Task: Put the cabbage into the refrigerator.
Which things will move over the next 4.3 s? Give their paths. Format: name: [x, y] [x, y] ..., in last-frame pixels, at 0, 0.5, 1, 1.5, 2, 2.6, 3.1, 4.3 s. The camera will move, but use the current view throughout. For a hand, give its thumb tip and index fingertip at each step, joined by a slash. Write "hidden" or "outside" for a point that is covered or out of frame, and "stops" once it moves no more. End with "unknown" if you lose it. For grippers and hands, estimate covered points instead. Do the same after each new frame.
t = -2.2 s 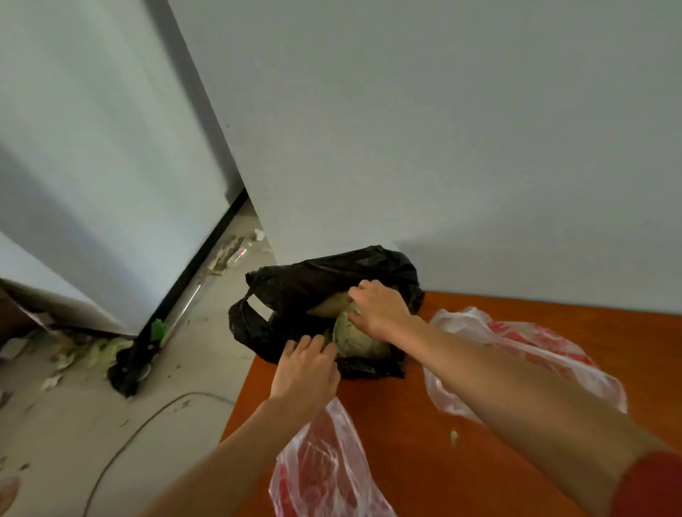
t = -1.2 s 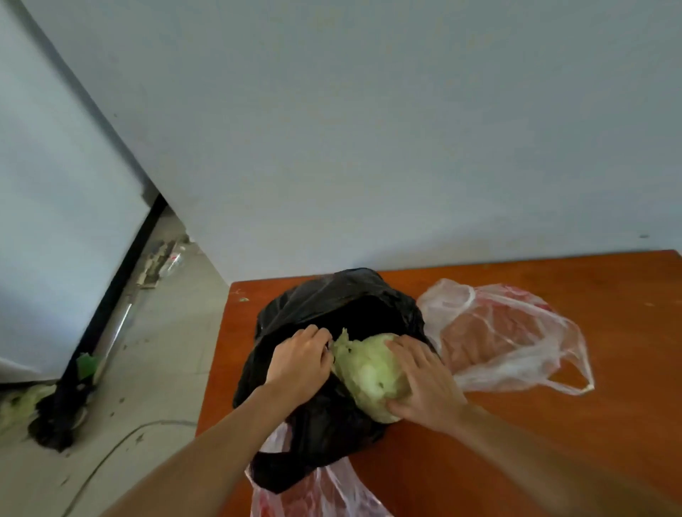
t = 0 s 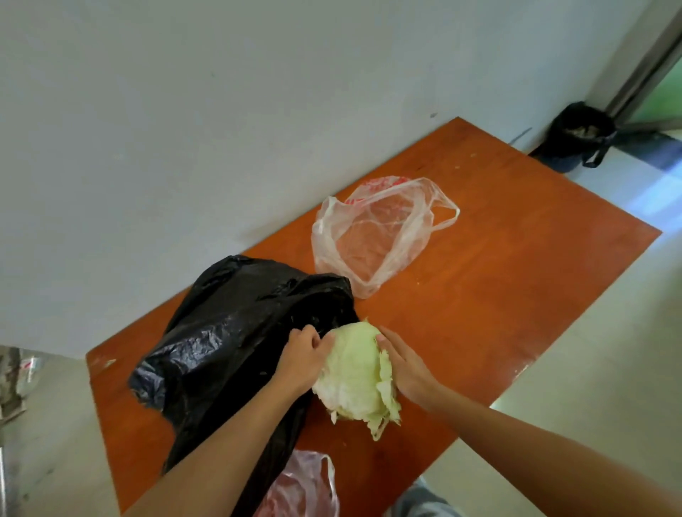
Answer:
pale green cabbage: [356, 373] [364, 395] [539, 416] outside outside hidden hidden hidden
left hand: [330, 330]/[314, 350] [345, 393]/[337, 359] [567, 448]/[532, 368] unknown
right hand: [380, 334]/[375, 326] [386, 385]/[398, 359] [633, 487]/[648, 420] unknown

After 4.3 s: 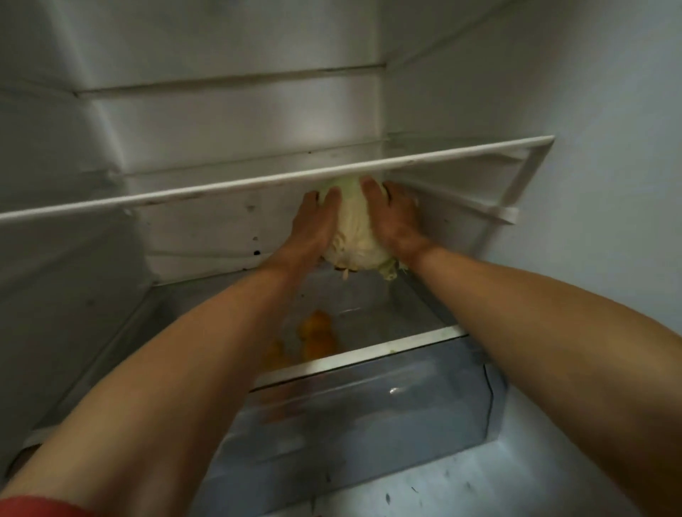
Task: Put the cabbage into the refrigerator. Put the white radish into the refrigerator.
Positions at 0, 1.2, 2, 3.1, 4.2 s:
left hand: [336, 188]/[327, 196] [303, 242]/[298, 245] unknown
right hand: [367, 179]/[372, 190] [373, 238]/[382, 222] outside unknown

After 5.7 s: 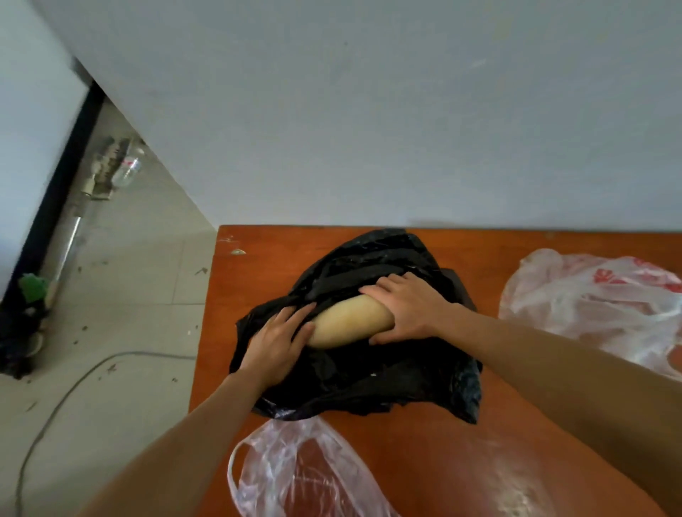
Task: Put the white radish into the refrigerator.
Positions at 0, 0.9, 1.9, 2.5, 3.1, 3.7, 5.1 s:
long white radish: [354, 320] [396, 277] outside hidden hidden hidden hidden
black plastic bag: [357, 346] [353, 392] outside hidden hidden hidden hidden
left hand: [315, 323]/[313, 301] [299, 357]/[308, 325] outside outside unknown
right hand: [369, 342]/[360, 287] [375, 314]/[408, 268] outside unknown

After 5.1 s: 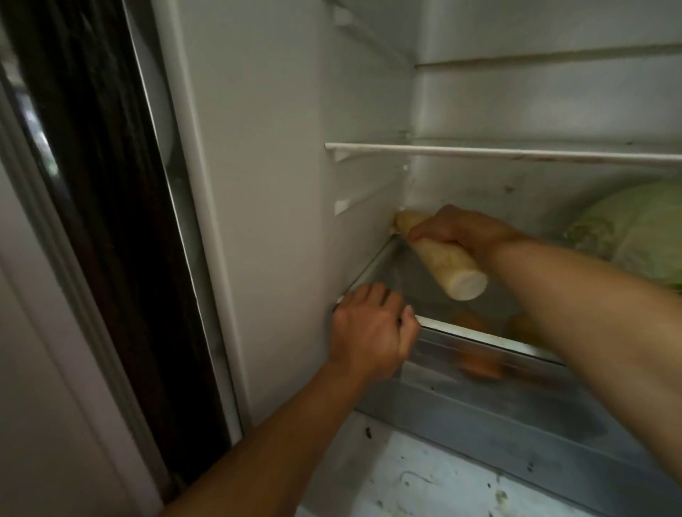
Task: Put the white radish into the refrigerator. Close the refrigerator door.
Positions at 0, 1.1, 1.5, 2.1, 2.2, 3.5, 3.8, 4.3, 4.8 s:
left refrigerator door with torn white paper: [53, 373] [53, 373] [53, 373] outside outside [143, 336] [226, 286] [261, 295] outside
left hand: [402, 306]/[390, 317] outside outside outside outside outside outside outside unknown
right hand: [410, 233]/[431, 228] [521, 465]/[531, 435] outside outside outside unknown

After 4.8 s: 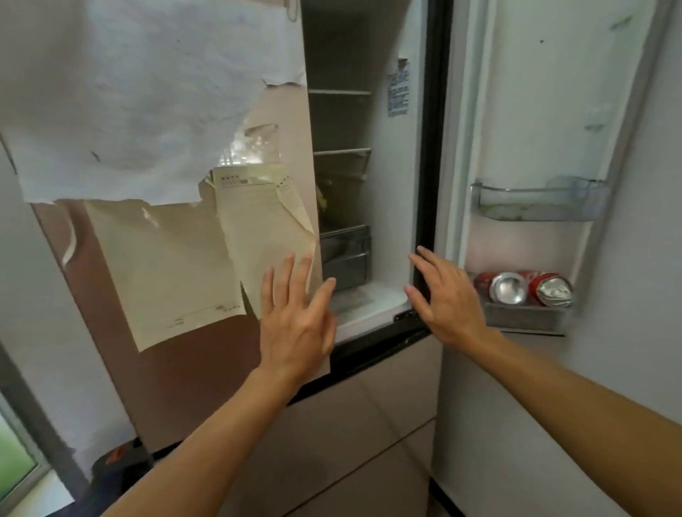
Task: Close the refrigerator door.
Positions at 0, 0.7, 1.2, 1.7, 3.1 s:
right refrigerator door with lined sheets: [543, 171] [529, 169] [557, 177] [540, 203] [402, 188]
left hand: [324, 306]/[326, 278] [578, 306]/[566, 270] [565, 322]/[541, 277] [447, 352]/[437, 299] [327, 265]/[321, 234]
right hand: [407, 284]/[412, 255] [599, 244]/[595, 246] [592, 263]/[597, 262] [530, 324]/[571, 276] [355, 292]/[354, 263]

